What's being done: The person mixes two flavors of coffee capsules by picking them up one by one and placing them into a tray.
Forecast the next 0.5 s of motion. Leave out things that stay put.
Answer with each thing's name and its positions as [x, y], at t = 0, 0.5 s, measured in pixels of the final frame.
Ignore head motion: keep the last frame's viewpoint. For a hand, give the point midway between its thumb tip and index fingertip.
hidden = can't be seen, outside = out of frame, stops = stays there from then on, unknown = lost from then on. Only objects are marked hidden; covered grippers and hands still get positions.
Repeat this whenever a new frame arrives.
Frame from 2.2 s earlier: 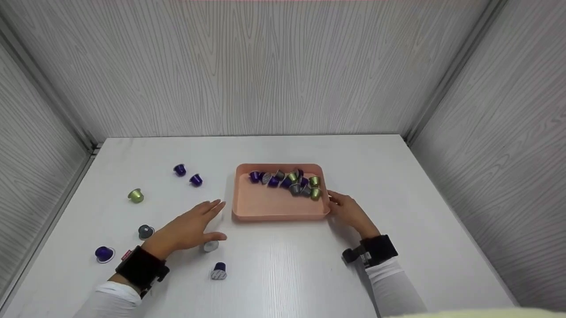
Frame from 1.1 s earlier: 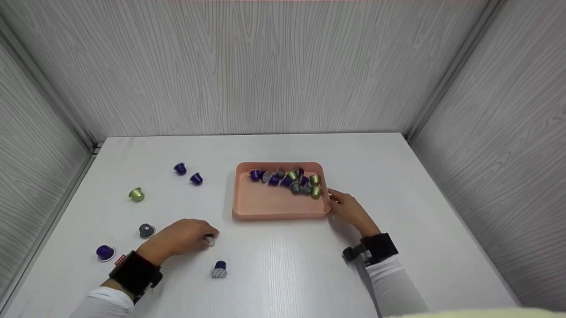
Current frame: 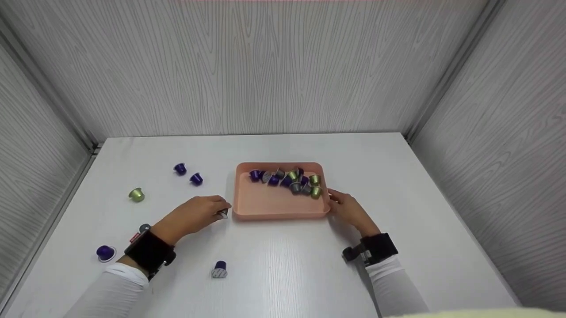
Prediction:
gray coffee capsule: [224, 213] [237, 201]
left hand: [224, 209] [237, 197]

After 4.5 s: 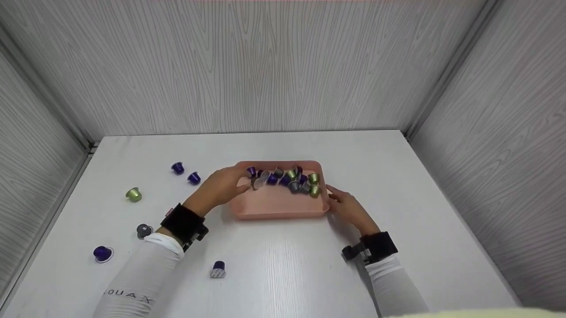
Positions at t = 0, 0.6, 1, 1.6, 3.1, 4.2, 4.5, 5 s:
purple coffee capsule: [218, 269] [218, 269] [218, 269] [218, 269] [226, 240] [249, 199] [254, 190] [260, 179]
left hand: [247, 178] [239, 205] [241, 227] [232, 259] [227, 236] [251, 198] [257, 189] [262, 177]

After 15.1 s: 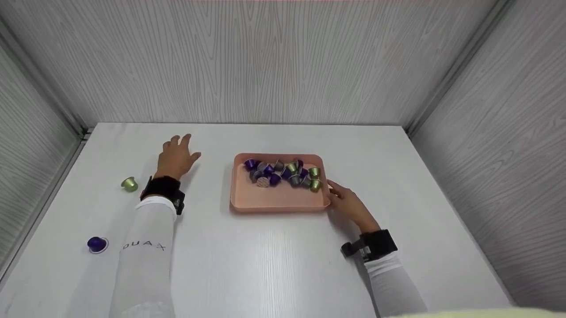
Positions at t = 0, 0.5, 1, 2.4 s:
left hand: [191, 141] [178, 140] [176, 148] [198, 141]

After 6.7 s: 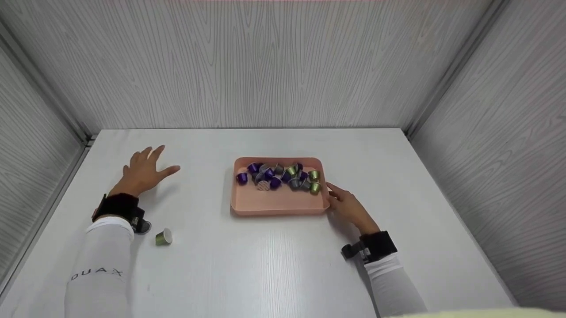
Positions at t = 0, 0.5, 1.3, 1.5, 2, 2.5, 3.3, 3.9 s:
green coffee capsule: hidden hidden hidden hidden hidden [162, 166] [207, 156] [238, 163]
left hand: [168, 152] [141, 163] [137, 181] [135, 183] [141, 180] [163, 164] [211, 154] [242, 162]

